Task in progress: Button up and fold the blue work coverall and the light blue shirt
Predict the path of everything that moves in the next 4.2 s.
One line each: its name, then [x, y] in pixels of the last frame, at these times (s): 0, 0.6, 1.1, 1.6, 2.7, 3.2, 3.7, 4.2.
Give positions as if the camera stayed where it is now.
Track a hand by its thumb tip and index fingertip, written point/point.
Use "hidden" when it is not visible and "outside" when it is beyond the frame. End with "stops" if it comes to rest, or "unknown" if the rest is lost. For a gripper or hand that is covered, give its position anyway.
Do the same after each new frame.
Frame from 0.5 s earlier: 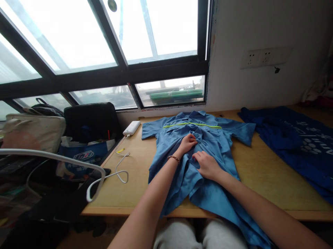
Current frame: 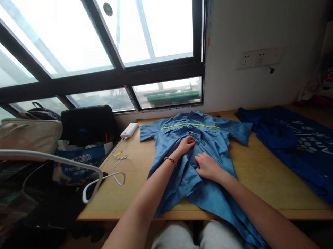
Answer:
left hand: [196, 144]/[195, 141] [200, 166]/[199, 163] [202, 166]/[201, 163] [197, 160]/[197, 161] [195, 156]/[191, 156] [194, 154]/[191, 156] stops
right hand: [199, 168]/[197, 166] [205, 153]/[204, 149] [199, 150]/[200, 152] [198, 155]/[196, 155] [199, 150]/[199, 156] [199, 148]/[195, 151] stops

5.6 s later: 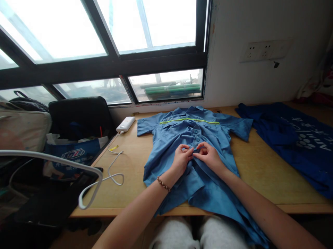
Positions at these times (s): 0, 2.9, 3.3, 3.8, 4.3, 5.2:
light blue short-sleeved work shirt: [191, 149] [203, 174] [202, 176] [199, 174] [200, 173] [197, 169]
left hand: [194, 148]/[190, 149] [179, 158]/[176, 148] [179, 157]/[175, 148] [135, 149]/[132, 150] [136, 132]/[139, 130] [164, 128]/[159, 126]

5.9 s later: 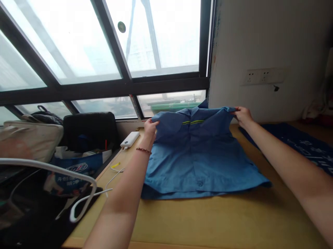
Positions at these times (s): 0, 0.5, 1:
light blue short-sleeved work shirt: [195, 156] [198, 169] [199, 171]
left hand: [159, 120]/[157, 117] [155, 173]/[163, 159] [139, 197]/[148, 193]
right hand: [231, 110]/[231, 109] [251, 176]/[234, 164] [269, 194]/[251, 186]

